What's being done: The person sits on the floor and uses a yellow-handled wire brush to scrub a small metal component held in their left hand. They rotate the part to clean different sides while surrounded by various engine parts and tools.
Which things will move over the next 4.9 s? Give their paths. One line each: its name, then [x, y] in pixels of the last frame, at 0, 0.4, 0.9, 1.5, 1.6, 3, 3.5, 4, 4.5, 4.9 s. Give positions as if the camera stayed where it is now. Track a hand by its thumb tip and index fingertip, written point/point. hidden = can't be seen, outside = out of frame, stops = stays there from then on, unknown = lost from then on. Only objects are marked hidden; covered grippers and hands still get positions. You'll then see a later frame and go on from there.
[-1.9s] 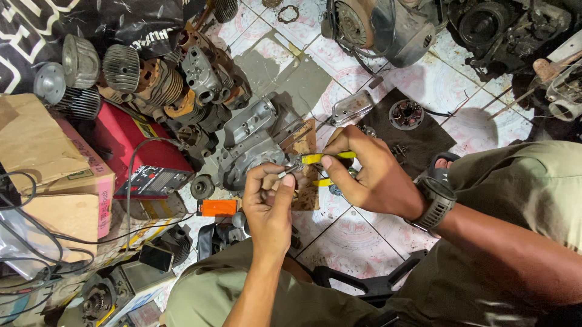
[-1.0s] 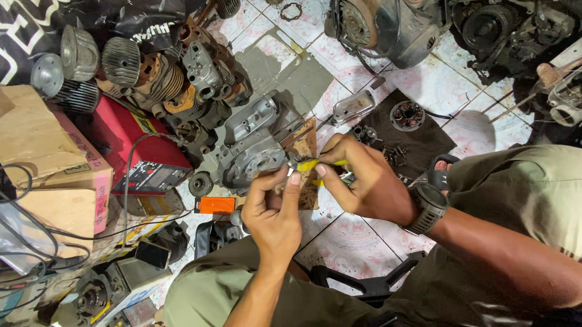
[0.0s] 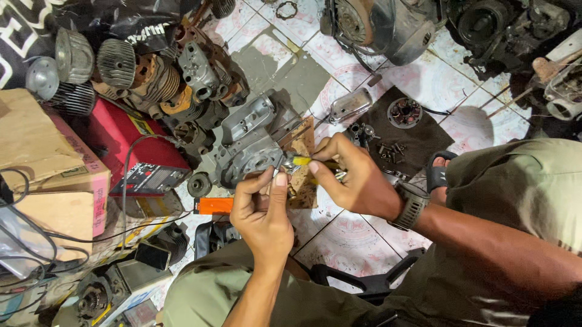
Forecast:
yellow-handled wire brush: [314, 163] [310, 162] [310, 157] [307, 167] [309, 166] [309, 163] [308, 153] [330, 148] [329, 167] [326, 162]
small metal pin component: [276, 173] [277, 173] [278, 170] [285, 172] [281, 170] [279, 170] [280, 170] [302, 170] [302, 171] [302, 181]
left hand: [279, 179]/[271, 175] [279, 180]/[273, 178] [280, 178]/[274, 172] [290, 177]/[283, 174] [288, 179]/[284, 173] [275, 177]/[274, 171] [276, 179]/[275, 171] [297, 181]/[289, 171] [295, 178]/[304, 187] [298, 181]/[300, 183]
right hand: [316, 164]/[323, 159] [315, 164]/[320, 157] [318, 159]/[320, 155] [313, 169]/[316, 161] [312, 168]/[314, 160] [316, 166]/[321, 160] [318, 160]/[321, 153] [313, 165]/[312, 160] [311, 174]/[320, 174] [306, 171]/[313, 177]

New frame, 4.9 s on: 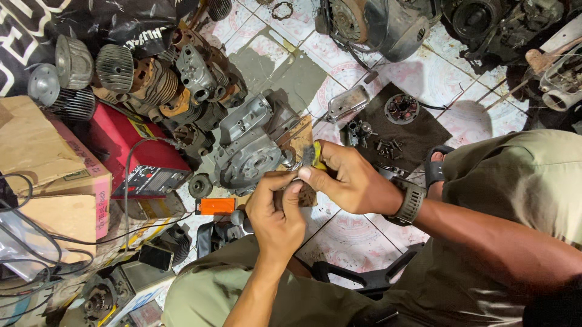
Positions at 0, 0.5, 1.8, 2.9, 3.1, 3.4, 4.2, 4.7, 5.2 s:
yellow-handled wire brush: [317, 159] [332, 169] [324, 165] [325, 169] [329, 157] [328, 159] [344, 145] [320, 129] [328, 141]
small metal pin component: [295, 179] [298, 181] [295, 179] [302, 172] [308, 174] [301, 170] [308, 158] [288, 146] [279, 160]
left hand: [292, 179]/[294, 180] [287, 186]/[288, 183] [294, 179]/[294, 181] [294, 175]/[305, 182] [304, 176]/[303, 174] [297, 176]/[295, 171] [272, 171]/[291, 157] [280, 153]/[276, 143] [269, 168]/[272, 158]
right hand: [298, 168]/[306, 175] [322, 180]/[322, 191] [304, 167]/[307, 170] [305, 171]/[313, 167] [304, 156]/[315, 164] [302, 162]/[311, 167] [316, 146]/[308, 147] [298, 145]/[294, 143] [330, 153]/[337, 150]

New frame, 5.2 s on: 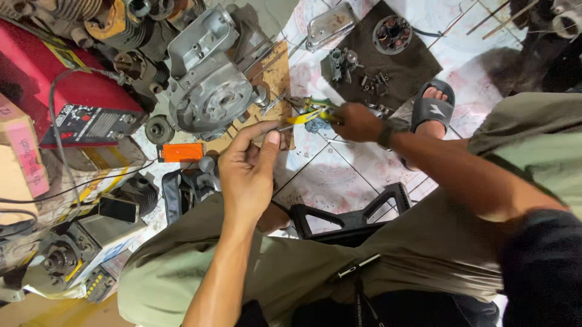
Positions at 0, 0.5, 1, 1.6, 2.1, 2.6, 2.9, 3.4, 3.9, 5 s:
yellow-handled wire brush: [329, 116] [346, 132] [330, 135] [321, 142] [322, 163] [318, 177] [319, 179] [322, 177] [317, 177] [318, 164]
small metal pin component: [283, 129] [284, 153] [283, 159] [281, 174] [290, 191] [289, 193] [289, 192] [288, 191] [286, 190] [277, 188]
left hand: [271, 137]/[274, 126] [280, 162]/[277, 147] [276, 168]/[273, 151] [272, 188]/[270, 174] [280, 203]/[281, 192] [281, 203]/[282, 192] [281, 203]/[281, 192] [280, 202]/[280, 193] [279, 200]/[278, 190] [266, 193]/[278, 185]
right hand: [331, 129]/[338, 126] [337, 138]/[343, 135] [331, 143]/[335, 134] [304, 155]/[295, 147] [304, 184]/[298, 179] [302, 194]/[295, 184] [303, 194]/[294, 183] [300, 194]/[295, 184] [296, 198]/[295, 185] [308, 184]/[310, 180]

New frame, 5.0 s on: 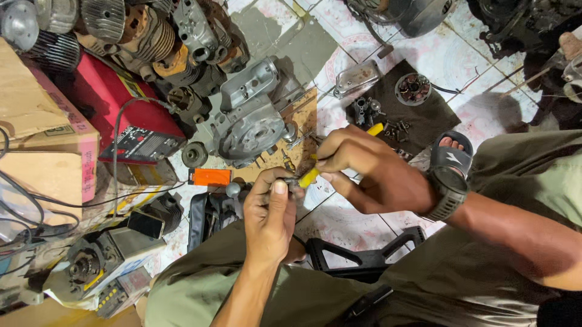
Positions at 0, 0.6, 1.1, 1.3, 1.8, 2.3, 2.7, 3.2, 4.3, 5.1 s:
yellow-handled wire brush: [336, 156] [348, 149] [359, 147] [364, 138] [355, 153] [359, 143] [362, 138] [350, 154] [357, 143] [352, 145]
left hand: [279, 185]/[291, 177] [280, 182]/[292, 176] [285, 184]/[300, 183] [284, 184]/[299, 187] [287, 184]/[299, 180] [283, 186]/[300, 184] [281, 188]/[297, 190] [283, 187]/[296, 187] [281, 188]/[292, 192] [284, 184]/[290, 197]
right hand: [325, 177]/[327, 172] [338, 175]/[335, 165] [346, 165]/[345, 170] [337, 156]/[344, 166] [345, 172]/[342, 179] [347, 161]/[346, 174] [351, 157]/[344, 161] [339, 177]/[339, 179] [348, 163]/[349, 167] [342, 166]/[346, 163]

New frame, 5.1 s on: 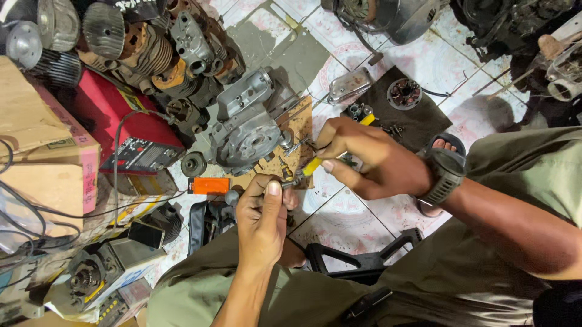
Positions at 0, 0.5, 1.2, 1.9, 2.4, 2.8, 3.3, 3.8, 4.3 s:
yellow-handled wire brush: [336, 145] [330, 157] [334, 149] [333, 157] [340, 147] [329, 167] [342, 186] [342, 194] [342, 188]
small metal pin component: [287, 184] [286, 186] [287, 186] [289, 189] [281, 191] [288, 189] [299, 187] stops
left hand: [274, 186]/[282, 198] [275, 186]/[282, 200] [276, 187]/[281, 198] [275, 190]/[285, 196] [268, 192]/[283, 198] [273, 191]/[287, 191] [288, 192]/[294, 183] [294, 191]/[288, 176] [298, 194]/[296, 172]
right hand: [328, 165]/[331, 163] [326, 184]/[325, 176] [324, 173]/[324, 171] [328, 184]/[327, 177] [331, 161]/[325, 170] [317, 189]/[305, 164] [307, 198]/[298, 183] [307, 199]/[299, 184] [307, 198]/[302, 180]

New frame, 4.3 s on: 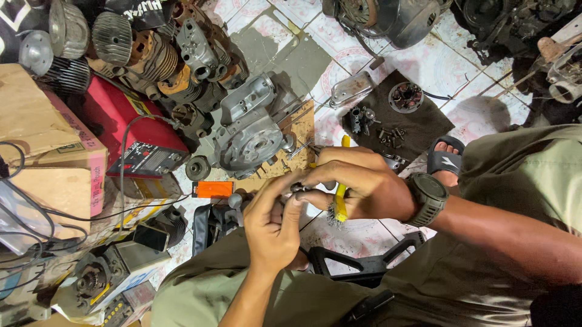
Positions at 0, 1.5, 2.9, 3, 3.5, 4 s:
yellow-handled wire brush: [341, 189] [337, 150] [310, 150] [313, 146] [326, 164] [323, 162]
small metal pin component: [296, 188] [286, 186] [296, 183] [294, 181] [300, 178] [294, 172]
left hand: [299, 195]/[297, 174] [282, 191]/[286, 185] [292, 184]/[290, 177] [294, 186]/[292, 176] [295, 186]/[300, 174] [291, 177]/[292, 170]
right hand: [307, 199]/[302, 181] [322, 179]/[322, 171] [322, 159]/[323, 160] [326, 152]/[331, 146] [315, 181]/[311, 154] [329, 171]/[322, 157]

